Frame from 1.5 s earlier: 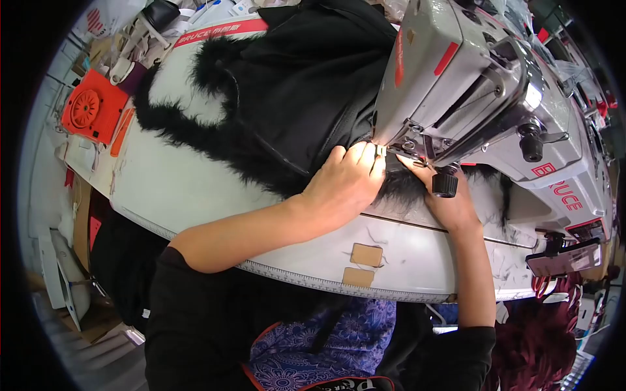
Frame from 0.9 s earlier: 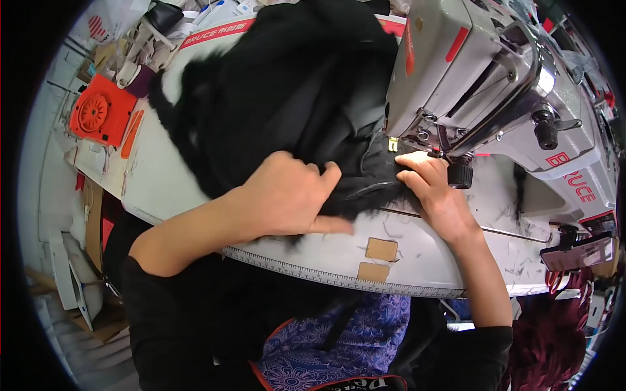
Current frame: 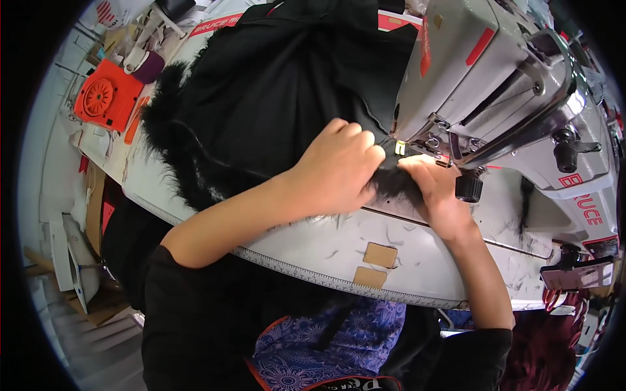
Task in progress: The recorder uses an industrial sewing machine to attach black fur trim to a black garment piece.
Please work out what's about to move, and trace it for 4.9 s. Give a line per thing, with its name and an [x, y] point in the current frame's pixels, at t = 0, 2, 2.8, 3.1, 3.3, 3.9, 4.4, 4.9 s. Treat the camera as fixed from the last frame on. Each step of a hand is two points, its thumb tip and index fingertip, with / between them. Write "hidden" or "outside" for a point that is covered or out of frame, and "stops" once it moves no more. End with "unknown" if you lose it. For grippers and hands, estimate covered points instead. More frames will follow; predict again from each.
left hand: [365, 177]/[372, 158] [363, 186]/[379, 175] [355, 191]/[376, 177] [357, 193]/[375, 181] [360, 195]/[370, 187] [343, 195]/[353, 188] [336, 190]/[356, 178] [355, 185]/[373, 171]
right hand: [415, 184]/[403, 168] [424, 202]/[413, 173] [410, 224]/[411, 195] [401, 212]/[395, 183] [406, 216]/[398, 191] [415, 217]/[411, 200] [413, 215]/[409, 199] [425, 200]/[403, 179]

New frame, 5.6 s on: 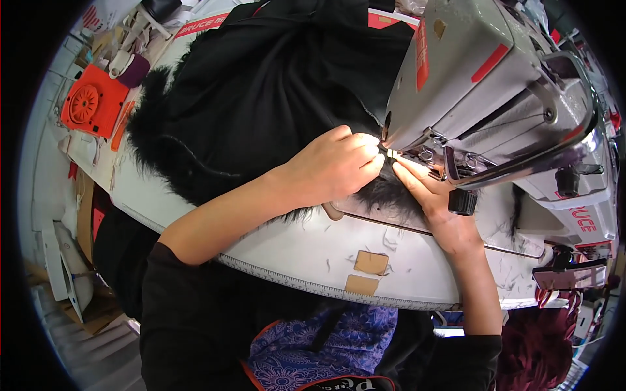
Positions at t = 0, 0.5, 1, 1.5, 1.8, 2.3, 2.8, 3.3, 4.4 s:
left hand: [362, 172]/[369, 164] [365, 168]/[367, 162] [364, 166]/[373, 159] [365, 165]/[373, 158] [367, 164]/[373, 158] [365, 164]/[374, 159] [371, 188]/[391, 172] [351, 191]/[362, 176] [332, 180]/[347, 173]
right hand: [422, 193]/[402, 169] [416, 181]/[406, 169] [433, 187]/[403, 158] [433, 191]/[402, 157] [433, 190]/[403, 156] [434, 191]/[402, 157] [446, 199]/[422, 176] [424, 207]/[415, 188] [417, 189]/[402, 168]

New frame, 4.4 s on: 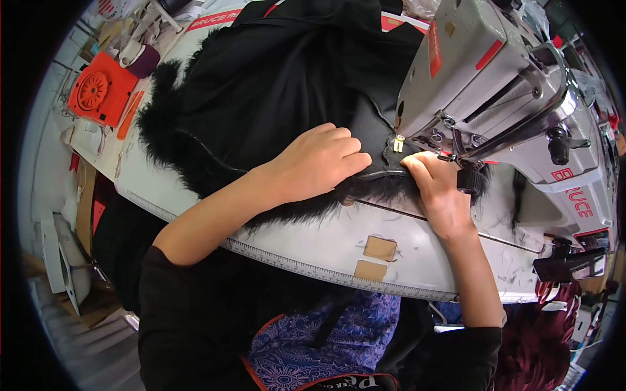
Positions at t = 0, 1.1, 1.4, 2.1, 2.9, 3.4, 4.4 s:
black fur-trimmed garment: [284, 106] [286, 103] [289, 100] stops
left hand: [342, 170]/[357, 163] [341, 168]/[350, 162] [349, 167]/[364, 159] [376, 156]/[375, 153] [369, 155]/[372, 151] [367, 165]/[388, 157] [366, 162]/[389, 153]
right hand: [422, 182]/[409, 161] [423, 182]/[399, 163] [426, 186]/[405, 162] [437, 192]/[411, 161] [435, 193]/[408, 162] [428, 184]/[409, 160] [433, 184]/[411, 156]

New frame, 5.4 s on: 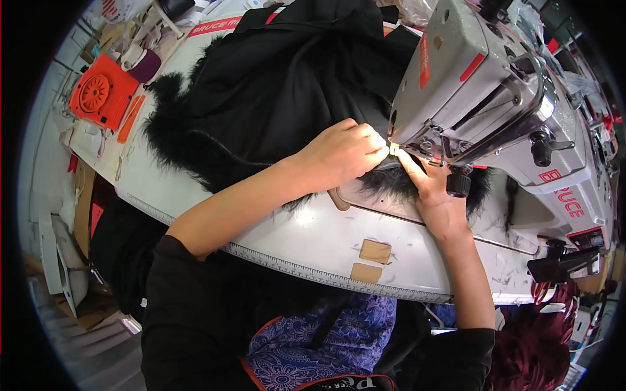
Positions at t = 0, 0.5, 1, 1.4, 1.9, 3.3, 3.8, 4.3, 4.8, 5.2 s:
black fur-trimmed garment: [289, 98] [292, 102] [314, 92] [313, 103] stops
left hand: [368, 159]/[379, 152] [345, 169]/[369, 146] [334, 160]/[384, 161] [345, 185]/[377, 168] [351, 169]/[375, 161] [353, 180]/[369, 171] [350, 186]/[369, 175] [375, 195]/[391, 166] [363, 182]/[385, 170] [363, 192]/[367, 183]
right hand: [427, 186]/[404, 153] [425, 185]/[410, 165] [408, 202]/[419, 184] [403, 212]/[416, 177] [420, 190]/[407, 164] [413, 206]/[407, 181] [413, 210]/[410, 179] [415, 211]/[411, 184] [419, 205]/[411, 179] [414, 183]/[417, 167]

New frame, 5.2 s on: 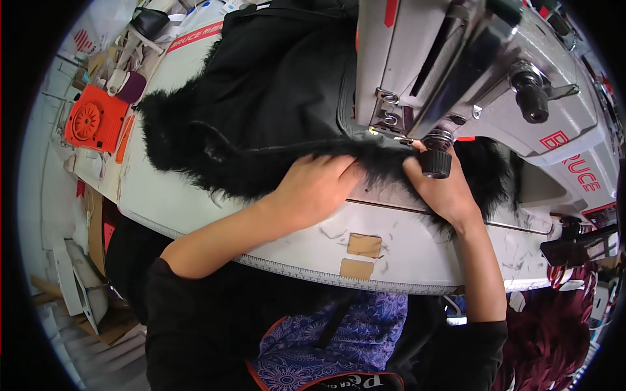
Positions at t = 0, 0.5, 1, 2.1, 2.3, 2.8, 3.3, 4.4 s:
left hand: [349, 183]/[353, 173] [350, 172]/[347, 170] [349, 184]/[336, 179] [327, 197]/[321, 195] [349, 190]/[368, 181] [348, 172]/[367, 158] [347, 176]/[354, 166] [343, 176]/[361, 164]
right hand: [407, 167]/[410, 149] [404, 168]/[410, 143] [409, 178]/[398, 154] [412, 183]/[392, 156] [405, 181]/[387, 158] [412, 187]/[403, 175] [416, 190]/[403, 170] [415, 195]/[390, 161]

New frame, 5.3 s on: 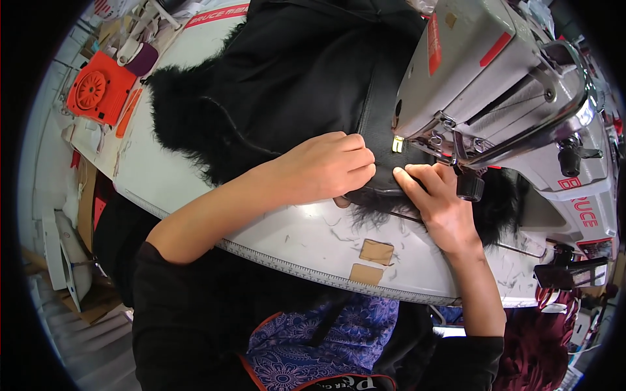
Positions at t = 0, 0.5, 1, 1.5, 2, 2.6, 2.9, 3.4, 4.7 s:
black fur-trimmed garment: [313, 99] [314, 98] [315, 92] [315, 91] [316, 87] [317, 86] [320, 100] stops
left hand: [342, 191]/[357, 172] [349, 173]/[365, 163] [357, 165]/[382, 154] [358, 159]/[387, 150] [363, 155]/[387, 143] [366, 155]/[387, 145] [381, 185]/[398, 176] [353, 177]/[369, 164] [346, 171]/[365, 161]
right hand: [422, 197]/[399, 172] [424, 196]/[406, 170] [433, 188]/[408, 162] [432, 182]/[410, 153] [428, 181]/[408, 149] [435, 181]/[409, 146] [452, 202]/[430, 171] [422, 185]/[408, 159] [425, 188]/[408, 167]

